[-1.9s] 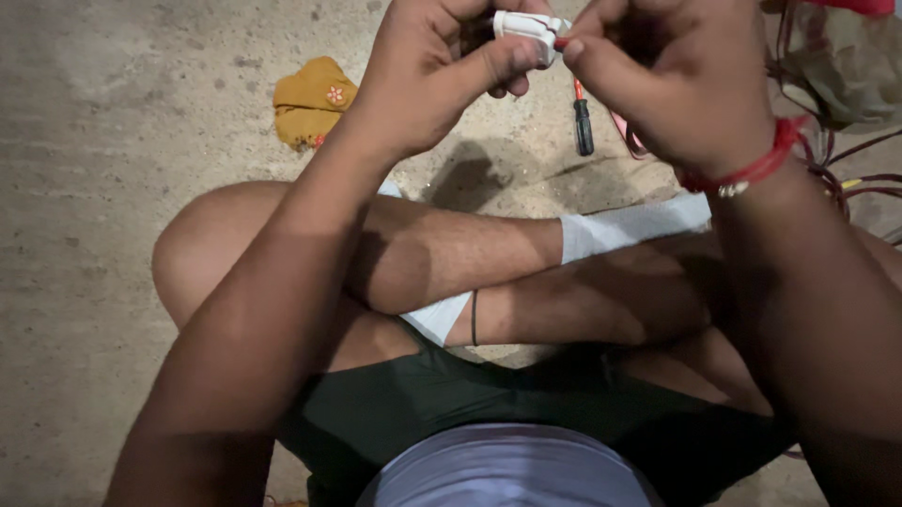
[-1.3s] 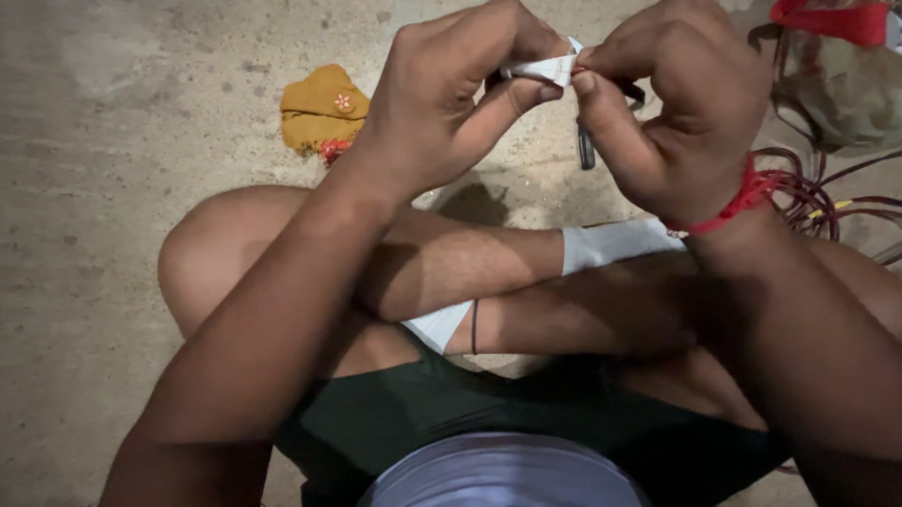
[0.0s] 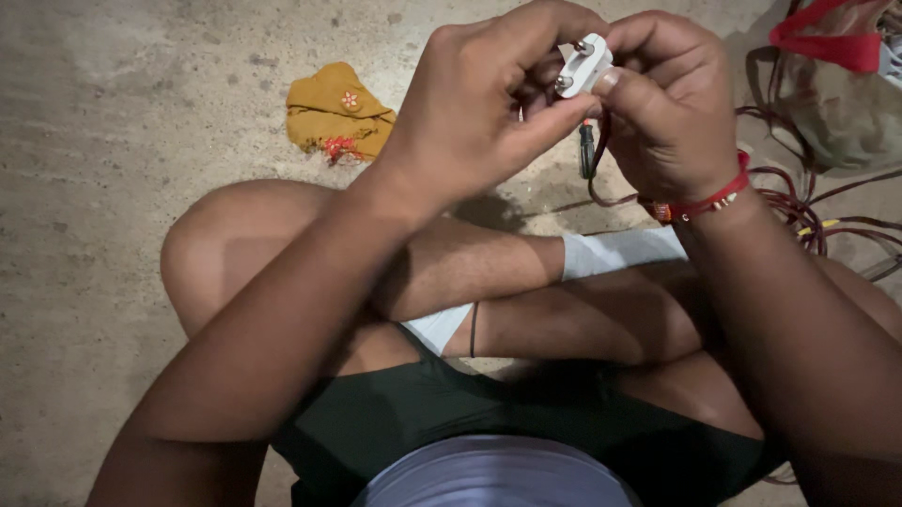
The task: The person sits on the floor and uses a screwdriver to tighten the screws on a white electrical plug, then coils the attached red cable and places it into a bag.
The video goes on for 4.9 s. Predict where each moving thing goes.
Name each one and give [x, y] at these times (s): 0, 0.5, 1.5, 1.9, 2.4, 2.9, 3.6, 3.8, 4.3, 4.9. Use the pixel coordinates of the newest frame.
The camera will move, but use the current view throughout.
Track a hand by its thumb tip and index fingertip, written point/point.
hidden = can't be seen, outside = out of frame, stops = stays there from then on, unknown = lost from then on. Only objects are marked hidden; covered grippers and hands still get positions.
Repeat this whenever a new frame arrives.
white two-pin plug: [585, 66] [569, 31] [534, 38] [546, 44] [536, 46] [533, 47] [541, 57] stops
long dark red cable: [782, 204] [777, 199] [771, 194] [776, 188] [816, 204] [791, 194] [797, 196] [805, 197] [813, 194] [829, 197]
left hand: [596, 98]/[602, 25] [559, 59]/[563, 45] [532, 44]/[534, 53] [537, 51]/[543, 52] [535, 54]/[536, 61] [540, 60]/[538, 71] [546, 73]/[539, 84] [541, 71]/[548, 73] [542, 68]/[548, 37] [543, 67]/[542, 38]
right hand: [601, 73]/[595, 48] [578, 53]/[573, 52] [519, 99]/[527, 99] [508, 95]/[508, 97] [582, 24]/[585, 34] [558, 59]/[564, 57] [555, 61]/[568, 46] [563, 58]/[577, 40] [564, 55]/[561, 49] [560, 59]/[562, 43]

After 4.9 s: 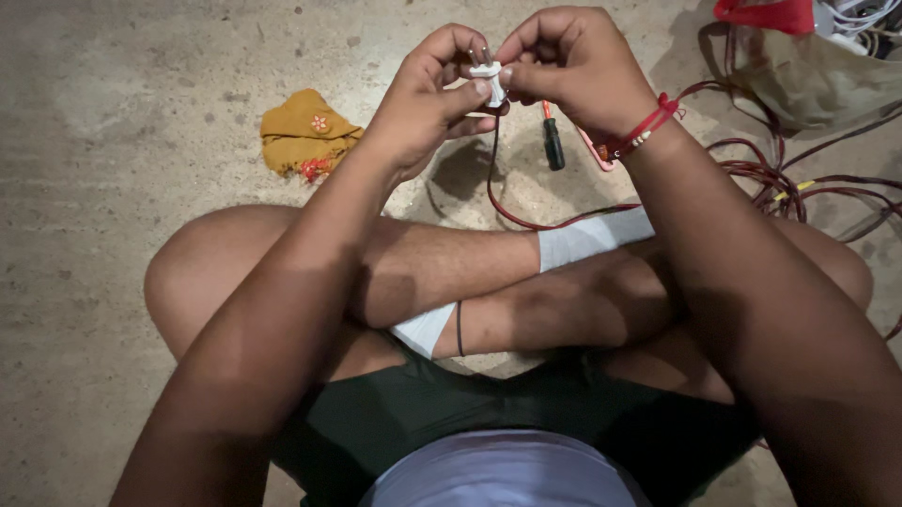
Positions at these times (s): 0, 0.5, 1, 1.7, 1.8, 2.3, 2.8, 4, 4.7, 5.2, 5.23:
white two-pin plug: [489, 82] [487, 67] [498, 48] [453, 50] [448, 53] [471, 57] [454, 84] stops
long dark red cable: [761, 183] [751, 186] [739, 184] [736, 180] [736, 182] [731, 181] [741, 177] [722, 180] stops
small metal screw: hidden hidden hidden hidden hidden hidden [486, 56] [462, 86] hidden hidden hidden
left hand: [492, 85]/[487, 59] [484, 68]/[464, 60] [480, 64]/[488, 52] [435, 56]/[444, 50] [431, 57]/[438, 51] [451, 57]/[464, 55] [439, 88]/[452, 77] [449, 90]/[457, 84] stops
right hand: [505, 76]/[505, 62] [505, 60]/[502, 28] [505, 50]/[503, 37] [513, 59]/[510, 59] [508, 90]/[503, 84] [507, 127]/[503, 127] [502, 56]/[503, 51] [471, 89]/[475, 81] [468, 89]/[482, 88] stops

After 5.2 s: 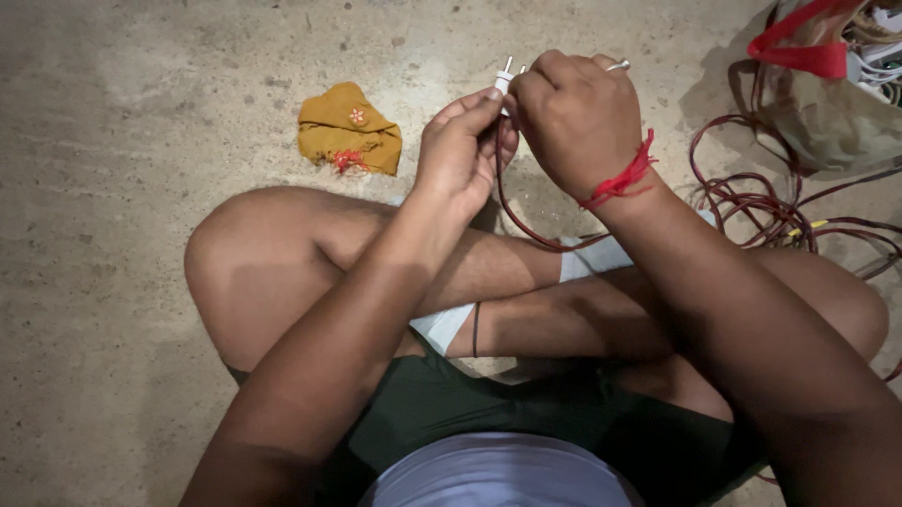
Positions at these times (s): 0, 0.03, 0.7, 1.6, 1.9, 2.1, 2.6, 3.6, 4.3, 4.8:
white two-pin plug: [505, 87] [502, 87] [493, 83] [482, 85] [488, 85] [491, 85] [493, 87] [497, 95] stops
long dark red cable: [757, 211] [758, 212] [770, 210] [796, 233] [789, 228] stops
left hand: [494, 94]/[500, 92] [492, 94]/[500, 91] [479, 89]/[490, 86] [469, 92]/[479, 84] [474, 93]/[482, 87] [476, 93]/[483, 86] [480, 92]/[486, 86] [488, 100]/[494, 93] stops
right hand: [515, 99]/[528, 102] [516, 98]/[527, 98] [575, 147]/[601, 148] [614, 133]/[595, 111] [599, 137]/[583, 120] [601, 138]/[585, 117] [604, 133]/[585, 116] [600, 139]/[609, 128] [590, 132]/[617, 119] [591, 135]/[615, 123]

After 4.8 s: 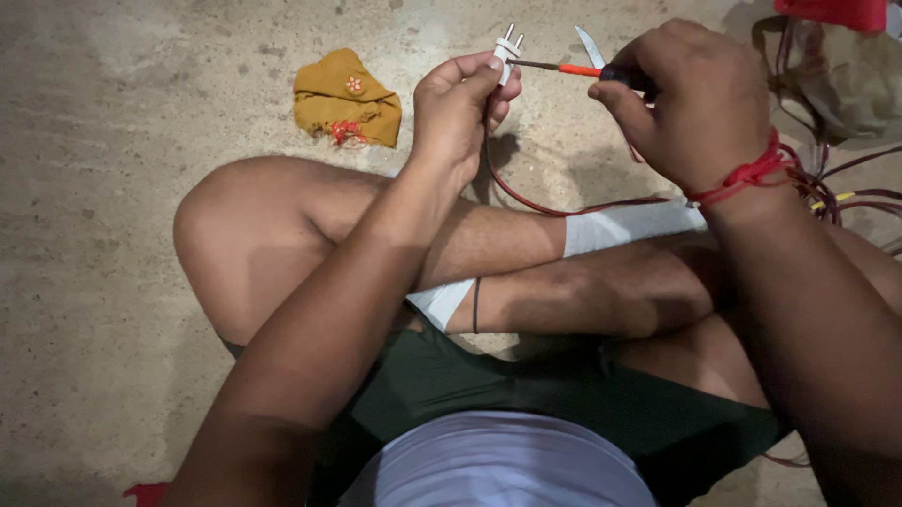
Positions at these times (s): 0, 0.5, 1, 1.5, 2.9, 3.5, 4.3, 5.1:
long dark red cable: [809, 192] [809, 191] [802, 187] [803, 187] [801, 179] [791, 175] stops
black and orange screwdriver: [588, 72] [585, 78] [582, 85] [580, 85] [563, 89] [563, 93] [568, 92] [567, 104]
right hand: [602, 94]/[628, 80] [594, 100]/[618, 84] [592, 107]/[621, 90] [580, 102]/[603, 91] [573, 110]/[574, 89] [572, 112]/[564, 86] [569, 109]/[571, 85] [571, 116]/[562, 96]

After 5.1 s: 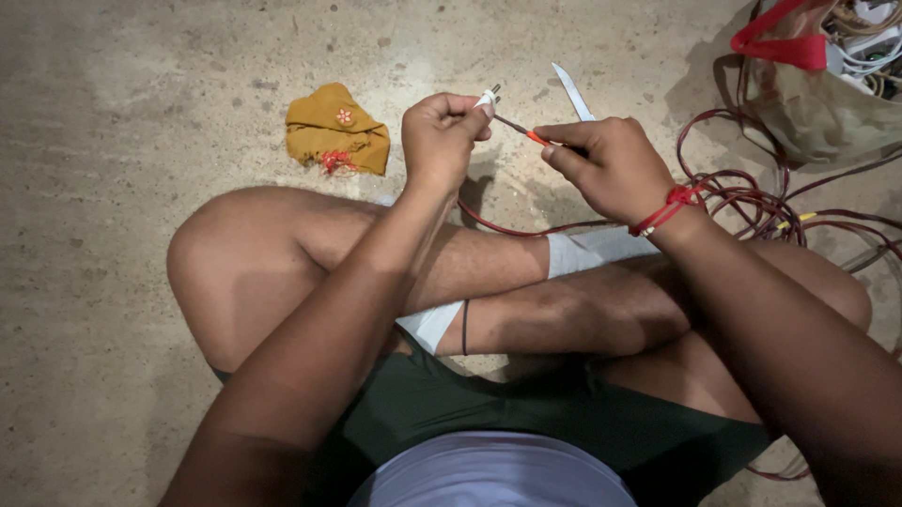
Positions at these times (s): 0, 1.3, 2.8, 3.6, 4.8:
white two-pin plug: [486, 103] [454, 96] [460, 71] [488, 176] [516, 293]
long dark red cable: [744, 207] [760, 205] [771, 221] [856, 276] outside
black and orange screwdriver: [544, 141] [571, 154] [624, 70] stops
left hand: [489, 106]/[485, 106] [460, 98]/[463, 79] [483, 88]/[450, 21] [508, 190]/[490, 177] [580, 271]/[625, 247]
right hand: [546, 152]/[537, 134] [576, 163]/[572, 151] [508, 222]/[503, 223] [666, 135]/[657, 123] [701, 133]/[673, 97]

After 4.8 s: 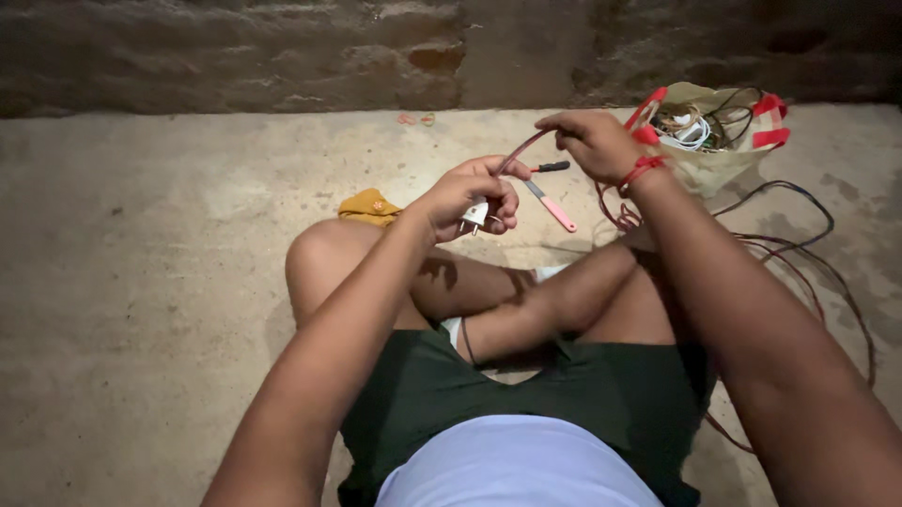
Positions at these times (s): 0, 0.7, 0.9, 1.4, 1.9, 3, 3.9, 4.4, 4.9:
white two-pin plug: [475, 214] [421, 139] [416, 141] hidden hidden hidden hidden hidden hidden
long dark red cable: [733, 242] [648, 207] [644, 205] [627, 169] [616, 195] [714, 175] [698, 192] [679, 178] [687, 182]
left hand: [506, 188]/[527, 175] [420, 124]/[408, 93] [411, 124]/[403, 89] [494, 151]/[505, 150] [485, 152]/[489, 157] [395, 89]/[400, 98] [418, 102]/[425, 106] [467, 131]/[478, 136] [487, 167]/[495, 166]
right hand: [560, 139]/[541, 123] [508, 212]/[495, 203] [516, 210]/[504, 203] [507, 144]/[510, 141] [631, 163]/[636, 177] [787, 181]/[783, 199] [722, 183]/[689, 159] [502, 135]/[505, 128] [522, 141]/[516, 139]

